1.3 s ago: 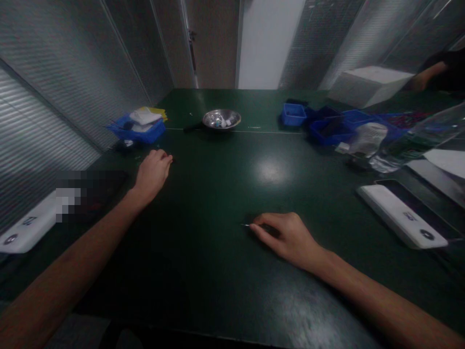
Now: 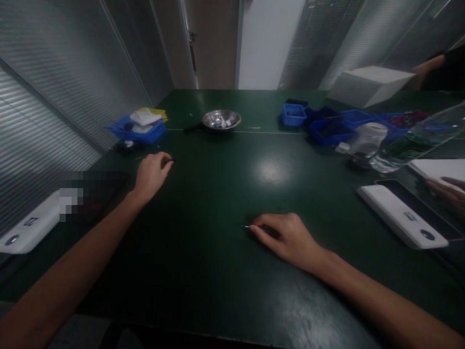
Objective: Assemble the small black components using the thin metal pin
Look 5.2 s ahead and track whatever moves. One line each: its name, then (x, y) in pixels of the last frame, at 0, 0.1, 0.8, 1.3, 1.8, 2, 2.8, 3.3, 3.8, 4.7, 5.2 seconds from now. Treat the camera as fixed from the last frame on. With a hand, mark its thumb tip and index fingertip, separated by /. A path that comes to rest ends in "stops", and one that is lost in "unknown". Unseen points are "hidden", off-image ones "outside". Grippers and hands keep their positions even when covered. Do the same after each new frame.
thin metal pin: (248, 227) (248, 226) (248, 225) (248, 225) (246, 225) (243, 225) (241, 230) (242, 231) (242, 232) (253, 219) (254, 220)
small black plastic casing: (172, 160) (175, 165) (238, 221) (239, 221) (240, 221) (241, 220) (241, 222) (242, 222) (242, 224) (192, 180) (174, 163)
tiny green circuit board: hidden hidden (237, 222) (237, 222) (238, 223) (238, 223) (235, 225) (235, 226) (246, 247) (249, 250) hidden
left hand: (171, 163)/(171, 160) (178, 166)/(178, 163) (237, 231)/(242, 223) (237, 231)/(246, 219) (239, 231)/(247, 218) (239, 232)/(248, 218) (238, 230)/(248, 220) (237, 231)/(247, 220) (239, 231)/(248, 222) (246, 253)/(258, 251) (174, 168)/(177, 160)
right hand: (254, 230)/(253, 234) (254, 230)/(252, 233) (254, 226)/(255, 232) (254, 228)/(256, 233) (252, 228)/(253, 232) (249, 227)/(250, 232) (247, 233)/(248, 236) (248, 234)/(249, 237) (248, 234)/(249, 237) (259, 221)/(260, 225) (260, 223)/(259, 226)

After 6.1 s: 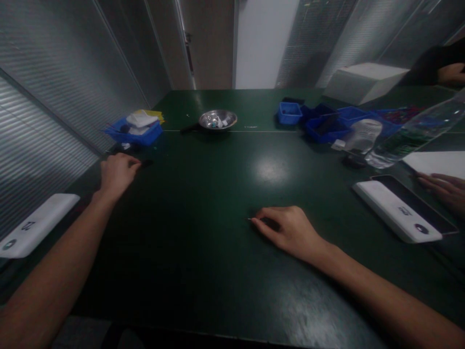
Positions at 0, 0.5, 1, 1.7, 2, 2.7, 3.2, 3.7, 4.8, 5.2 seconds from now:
small black plastic casing: (147, 164) (147, 164) (147, 164) (147, 164) (147, 164) (147, 164) (149, 163) hidden (237, 222) (237, 224)
left hand: (142, 164)/(139, 164) (137, 159)/(135, 155) (144, 161)/(141, 155) (144, 161)/(143, 157) (146, 162)/(146, 158) (146, 164)/(144, 162) (147, 164)/(144, 160) (151, 167)/(147, 168) (231, 227)/(238, 224) (234, 232)/(239, 225)

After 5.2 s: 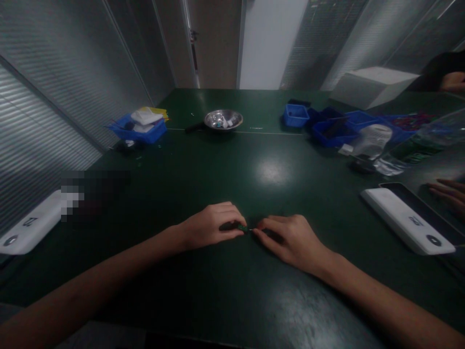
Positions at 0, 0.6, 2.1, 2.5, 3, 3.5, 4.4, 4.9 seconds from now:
thin metal pin: (251, 230) (250, 220) (257, 213) stops
small black plastic casing: (245, 229) (246, 223) (153, 163) stops
left hand: (241, 236)/(246, 230) (241, 236)/(253, 220) (157, 165)/(155, 162) (146, 161)/(147, 160) (144, 160)/(143, 156) unknown
right hand: (258, 233)/(259, 236) (256, 224)/(255, 229) (265, 217)/(262, 221) stops

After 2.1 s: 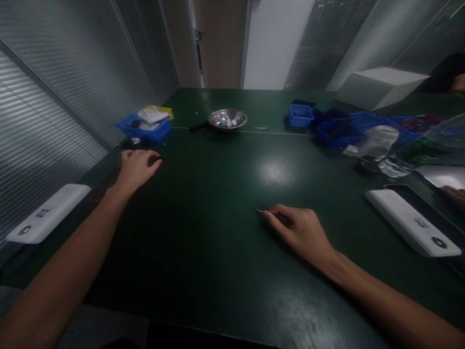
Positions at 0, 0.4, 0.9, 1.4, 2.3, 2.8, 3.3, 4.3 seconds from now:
left hand: (162, 162)/(160, 159) (152, 158)/(153, 157) (150, 156)/(149, 153) unknown

